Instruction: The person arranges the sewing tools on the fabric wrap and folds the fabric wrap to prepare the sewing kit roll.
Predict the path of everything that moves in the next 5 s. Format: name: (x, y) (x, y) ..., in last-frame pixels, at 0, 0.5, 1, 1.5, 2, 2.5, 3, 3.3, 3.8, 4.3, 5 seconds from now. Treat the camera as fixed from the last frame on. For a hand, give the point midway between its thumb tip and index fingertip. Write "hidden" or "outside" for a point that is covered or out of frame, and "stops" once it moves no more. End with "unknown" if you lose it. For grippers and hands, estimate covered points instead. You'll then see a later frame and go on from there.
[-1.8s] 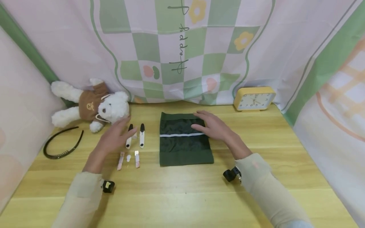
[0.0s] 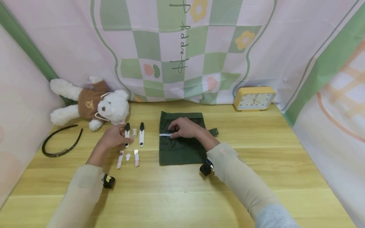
white thread snips with black cap: (127, 135) (128, 133) (128, 130) (129, 123) (137, 118) (147, 117) (153, 117) (157, 116) (162, 120) (163, 121) (164, 123)
left hand: (136, 132) (136, 132) (130, 137) (136, 126) (144, 120) (155, 112) (161, 110) (163, 110) (169, 113) stops

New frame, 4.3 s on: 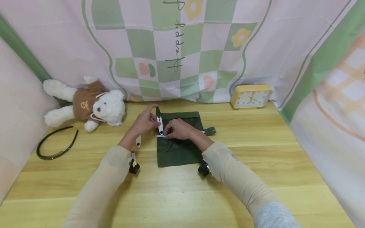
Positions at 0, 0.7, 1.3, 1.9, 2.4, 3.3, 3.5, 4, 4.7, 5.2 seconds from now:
white thread snips with black cap: (160, 120) (160, 122) (160, 125) (160, 129) (161, 133) (161, 137) stops
left hand: (167, 113) (168, 114) (168, 117) (168, 121) (168, 125) (168, 128) (168, 128) (164, 125) (147, 124) (141, 131)
right hand: (173, 136) (172, 137) (172, 136) (172, 136) (172, 135) (172, 135) (172, 135) (172, 134) (179, 135) (180, 136)

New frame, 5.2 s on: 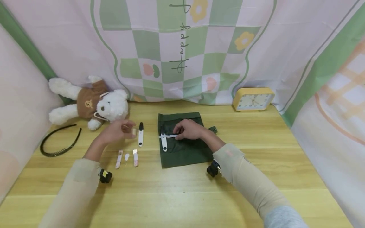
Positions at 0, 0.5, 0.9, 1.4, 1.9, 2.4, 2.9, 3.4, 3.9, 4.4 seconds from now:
beige thread spool: (134, 132) (134, 132) (133, 132) (137, 127) (145, 124) (163, 125) (168, 127) (171, 129) stops
left hand: (144, 131) (143, 133) (141, 134) (145, 128) (156, 124) (171, 126) (176, 127) (179, 130) stops

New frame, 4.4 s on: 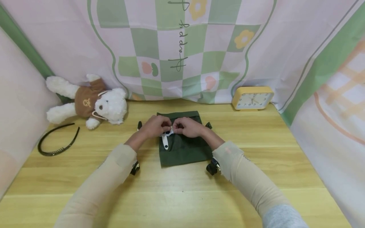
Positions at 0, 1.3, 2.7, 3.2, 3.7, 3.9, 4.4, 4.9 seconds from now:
beige thread spool: (171, 129) (172, 132) (172, 136) stops
white thread snips with black cap: (140, 125) (140, 125) (140, 125) (140, 125) (140, 125) (140, 125) (140, 133) (137, 134)
left hand: (179, 128) (180, 128) (180, 131) (178, 128) (152, 122) (150, 123) stops
right hand: (182, 131) (183, 130) (182, 134) (182, 135) (186, 136) (187, 136) (190, 137) (192, 138)

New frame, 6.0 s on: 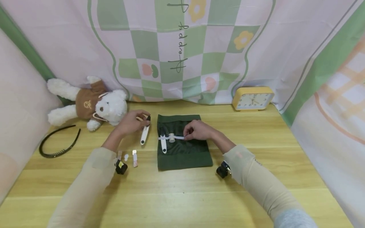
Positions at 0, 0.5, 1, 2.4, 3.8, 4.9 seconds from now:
white thread snips with black cap: (145, 131) (155, 126) (164, 124) (178, 122) (181, 135) (181, 141)
left hand: (158, 119) (165, 113) (173, 111) (183, 110) (188, 123) (188, 128)

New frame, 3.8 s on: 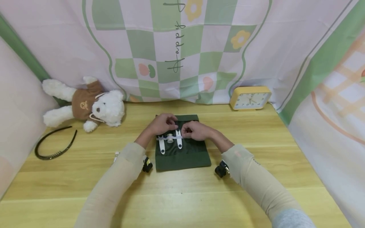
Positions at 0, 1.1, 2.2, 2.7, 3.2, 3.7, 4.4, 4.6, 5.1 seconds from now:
left hand: (185, 123) (186, 129) (182, 121) (168, 122) (156, 126) (144, 130) (130, 143) (128, 148) (125, 155)
right hand: (190, 136) (190, 136) (190, 135) (193, 135) (195, 135) (195, 135) (197, 137) stops

